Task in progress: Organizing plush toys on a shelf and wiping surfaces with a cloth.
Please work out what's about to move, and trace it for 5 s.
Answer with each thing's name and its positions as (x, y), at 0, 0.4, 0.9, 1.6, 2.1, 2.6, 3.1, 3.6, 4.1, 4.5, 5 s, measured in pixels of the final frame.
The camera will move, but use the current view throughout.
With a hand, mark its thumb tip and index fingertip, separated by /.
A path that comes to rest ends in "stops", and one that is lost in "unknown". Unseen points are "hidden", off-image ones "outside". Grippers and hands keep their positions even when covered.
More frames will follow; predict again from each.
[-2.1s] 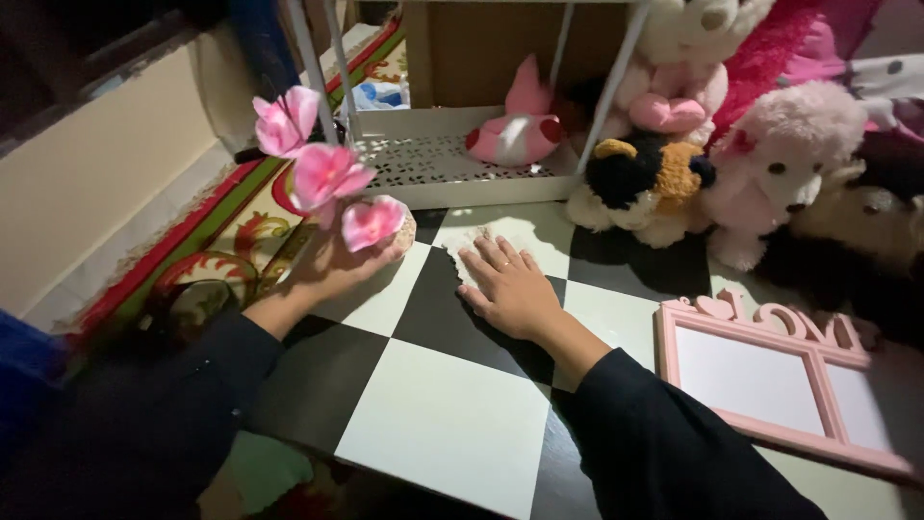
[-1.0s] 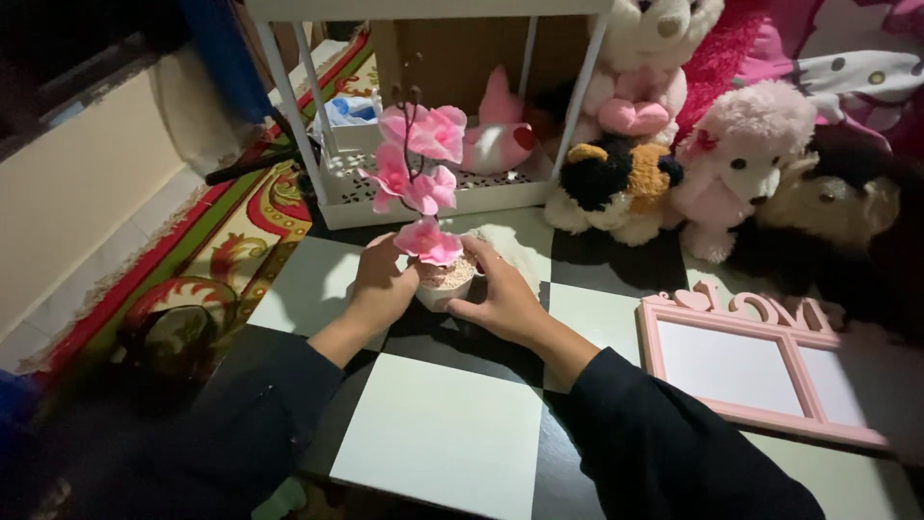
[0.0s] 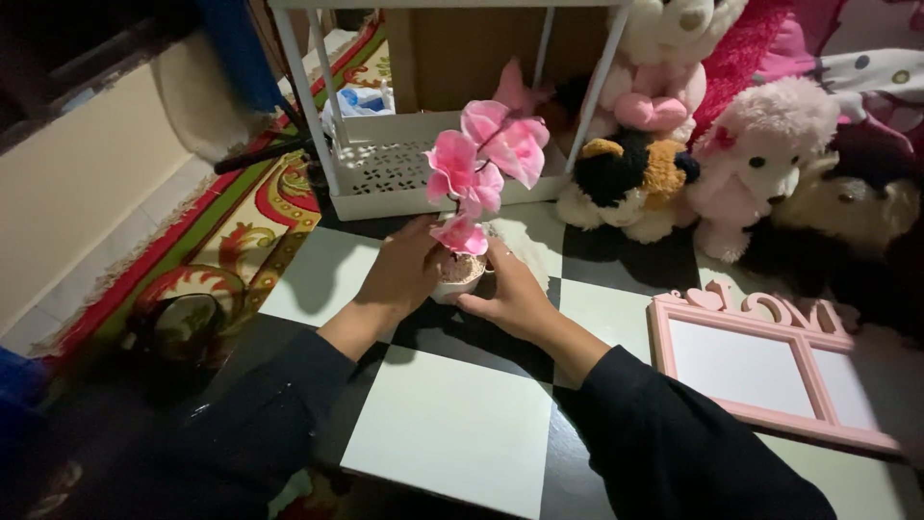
pink orchid in white pot: (462, 224) (467, 227) (434, 214) (353, 179) (344, 178) (329, 179) stops
white wiping cloth: (521, 248) (521, 248) (521, 248) (482, 247) (487, 249) (510, 247) (492, 273) (488, 274) (537, 297) (518, 282) (612, 235)
small pink elephant plush: (517, 98) (517, 98) (517, 98) (517, 98) (517, 98) (517, 98) (512, 129) (495, 74) (533, 198) (599, 245) (567, 243)
left hand: (442, 250)/(455, 225) (452, 253)/(460, 236) (460, 294)/(451, 228) (402, 235)/(342, 195) (399, 218)/(320, 179) (514, 190)/(503, 150) (468, 146)/(465, 153) (477, 116)/(470, 121) (494, 242)/(451, 218) (540, 301)/(539, 282) (544, 305)/(542, 282)
right hand: (458, 303)/(465, 241) (459, 302)/(466, 245) (462, 295)/(474, 226) (479, 270)/(495, 224) (488, 277)/(502, 238) (501, 281)/(496, 249) (512, 308)/(501, 271) (511, 303)/(501, 267) (574, 324)/(560, 302) (556, 320)/(539, 280) (597, 301)/(583, 288)

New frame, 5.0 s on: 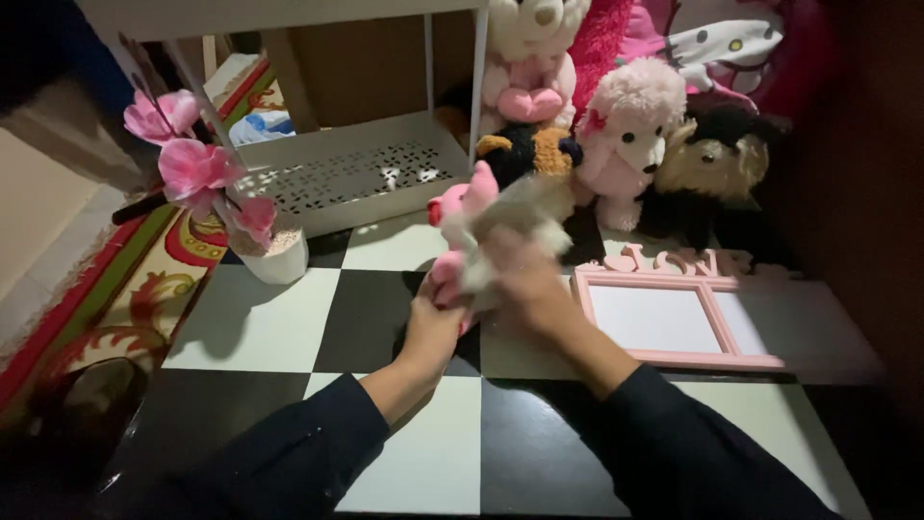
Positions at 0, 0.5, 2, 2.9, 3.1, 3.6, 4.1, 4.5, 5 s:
white wiping cloth: (517, 224) (543, 248) (596, 277) (596, 277) (596, 277) hidden hidden hidden hidden
small pink elephant plush: (459, 238) (489, 258) (548, 227) (460, 279) stops
pink Hello Kitty pillow: (700, 40) (700, 40) (744, 7) (396, 190) (378, 202) (357, 102) (335, 97) (323, 91) (311, 99)
left hand: (465, 299)/(462, 278) (468, 292)/(462, 263) (533, 230)/(526, 183) (343, 244)/(324, 209) (337, 231)/(327, 206) (314, 182)/(309, 175) (264, 132)/(244, 125) (329, 131)/(289, 127) (320, 138)/(290, 127)
right hand: (509, 288)/(494, 277) (571, 254)/(568, 249) (805, 1)/outside (512, 124)/(533, 73) (477, 172)/(467, 137) (442, 112)/(441, 89) (413, 104)/(412, 86) (408, 96)/(405, 67) (376, 94)/(370, 67)

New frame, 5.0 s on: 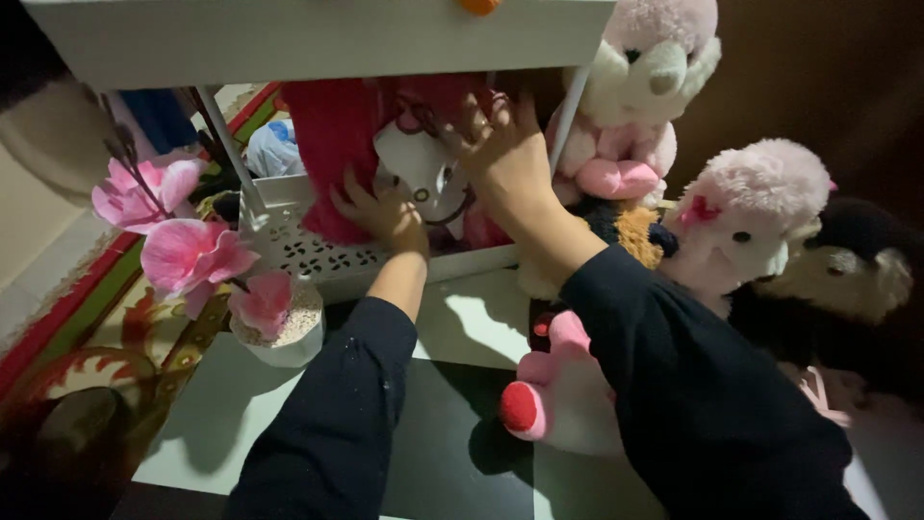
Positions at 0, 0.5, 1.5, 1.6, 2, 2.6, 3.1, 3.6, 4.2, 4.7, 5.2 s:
pink orchid in white pot: (238, 286) (238, 286) (238, 286) (238, 286) (238, 286) (238, 286) (238, 286) (238, 286) (238, 286) (274, 290) (268, 292)
white wiping cloth: hidden hidden hidden hidden hidden hidden hidden (452, 197) (480, 389) (496, 395) (494, 393)
small pink elephant plush: (569, 390) (569, 390) (566, 403) (544, 398) (370, 194) (294, 206) (310, 210) (337, 233) stops
pink Hello Kitty pillow: (401, 156) (408, 152) (434, 160) stops
left hand: (385, 180)/(354, 166) (390, 178)/(354, 161) (535, 429)/(524, 304) (516, 421)/(496, 299) (196, 335)/(182, 319) (204, 221)/(202, 203) (201, 211)/(200, 198) (201, 229)/(199, 218) (271, 366)/(275, 320) (330, 360)/(292, 338) (320, 351)/(251, 328)
right hand: (470, 150)/(465, 119) (502, 153)/(501, 115) (574, 364)/(574, 302) (541, 376)/(524, 310) (388, 192)/(421, 117) (315, 224)/(316, 168) (375, 236)/(361, 211) (476, 173)/(461, 157) (459, 412)/(461, 389) (505, 433)/(493, 425) (507, 434)/(496, 424)

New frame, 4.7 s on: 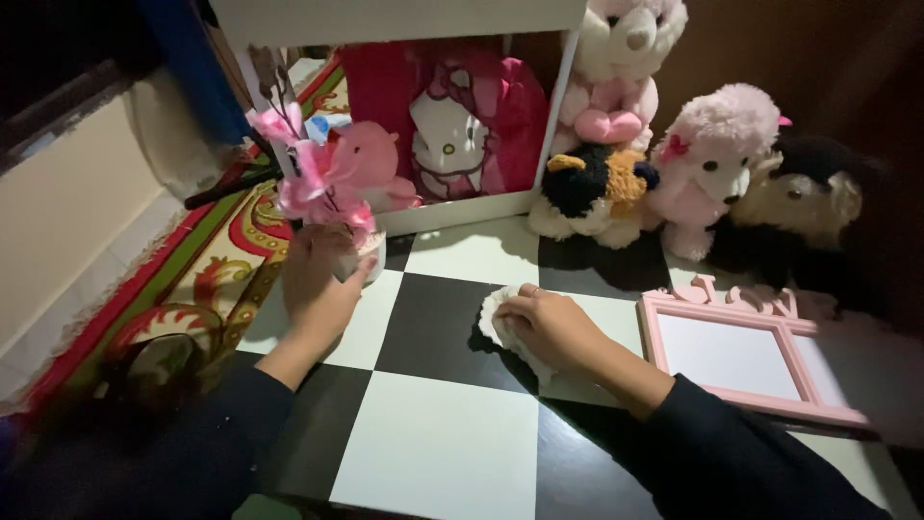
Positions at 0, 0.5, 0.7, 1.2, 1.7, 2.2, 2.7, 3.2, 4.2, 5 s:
pink orchid in white pot: (329, 202) (325, 206) (310, 201) (322, 224) stops
white wiping cloth: (505, 321) (504, 321) (521, 292) (431, 264) (530, 260) (361, 326) (272, 321) (416, 290) (516, 312) (536, 347)
left hand: (371, 260)/(344, 238) (363, 256)/(312, 233) (356, 258)/(303, 233) (387, 289)/(370, 266) (317, 268)/(310, 257) (257, 319)/(274, 297) (211, 384)/(198, 321) (237, 370)/(194, 323) (470, 317)/(472, 286) (668, 344)/(643, 316)
right hand: (510, 320)/(501, 317) (512, 321)/(503, 318) (529, 307)/(534, 306) (421, 288)/(428, 259) (518, 271)/(526, 253) (362, 365)/(344, 333) (269, 359)/(255, 337) (413, 329)/(402, 309) (508, 352)/(499, 313) (542, 440)/(522, 363)

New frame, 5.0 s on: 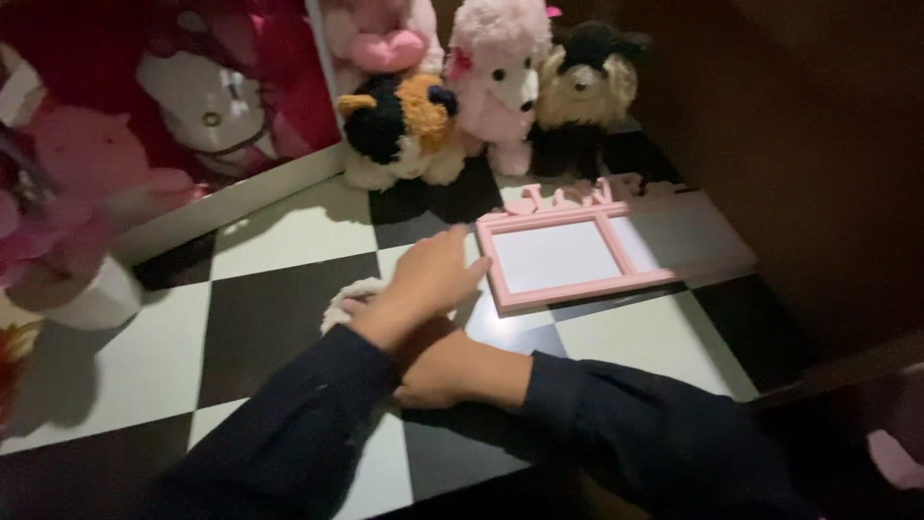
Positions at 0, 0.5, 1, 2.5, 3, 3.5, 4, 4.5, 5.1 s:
white wiping cloth: (351, 305) (350, 296) (350, 340) hidden (580, 247) (641, 224) (602, 236) (594, 233) (661, 224)
pink LOVE photo frame: (606, 243) (603, 268) (521, 201) (389, 238) (393, 247) (385, 248) (387, 237) (401, 248) (448, 273)
left hand: (487, 256)/(465, 235) (484, 242)/(447, 185) (371, 172)/(369, 174) (214, 275)/(223, 254) (226, 275)/(231, 256) (218, 279)/(233, 257) (218, 277)/(231, 258) (225, 281)/(233, 256) (282, 268)/(294, 256)
right hand: (380, 394)/(340, 327) (394, 397)/(386, 377) (366, 383)/(410, 365) (503, 290)/(501, 276) (570, 273)/(563, 251) (630, 235)/(626, 228) (602, 253)/(595, 222) (587, 265)/(580, 231) (644, 240)/(648, 220)

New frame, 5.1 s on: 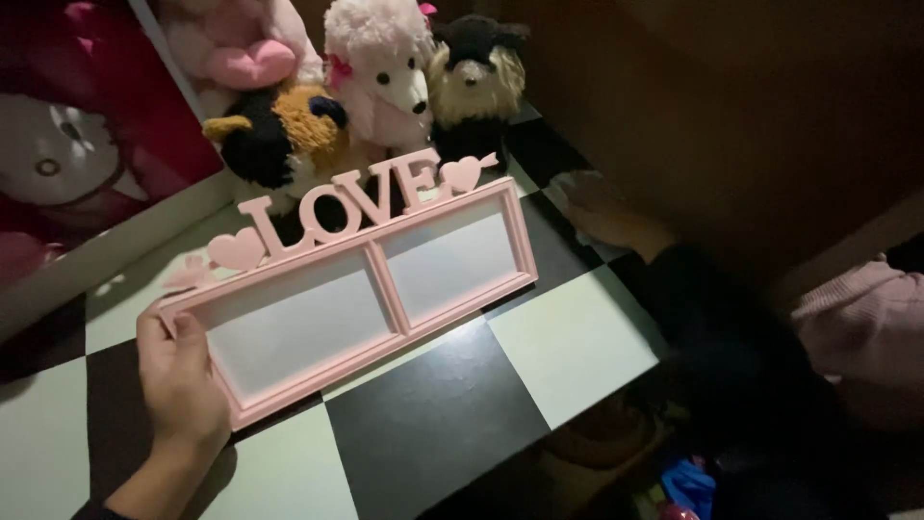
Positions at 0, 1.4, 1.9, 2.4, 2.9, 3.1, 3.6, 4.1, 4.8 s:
white wiping cloth: (575, 191) (541, 178) (573, 211) (606, 213) (582, 219) (565, 188) (525, 94) (535, 149) (552, 242)
pink LOVE photo frame: (375, 277) (354, 245) (346, 233) (359, 234) (356, 242) (353, 242) (362, 222) (357, 241) (376, 262)
left hand: (178, 311)/(193, 294) (157, 278)/(170, 257) (153, 271)/(160, 249) (167, 264)/(175, 254) (172, 272)/(167, 252) (184, 267)/(165, 248) (189, 258)/(193, 265) (180, 282)/(187, 271) (178, 284)/(185, 274)
right hand: (562, 209)/(563, 189) (533, 205)/(526, 170) (549, 258)/(556, 219) (573, 263)/(583, 242) (574, 248)/(576, 221) (556, 222)/(539, 176) (494, 150)/(491, 130) (496, 130)/(493, 117) (546, 279)/(534, 240)

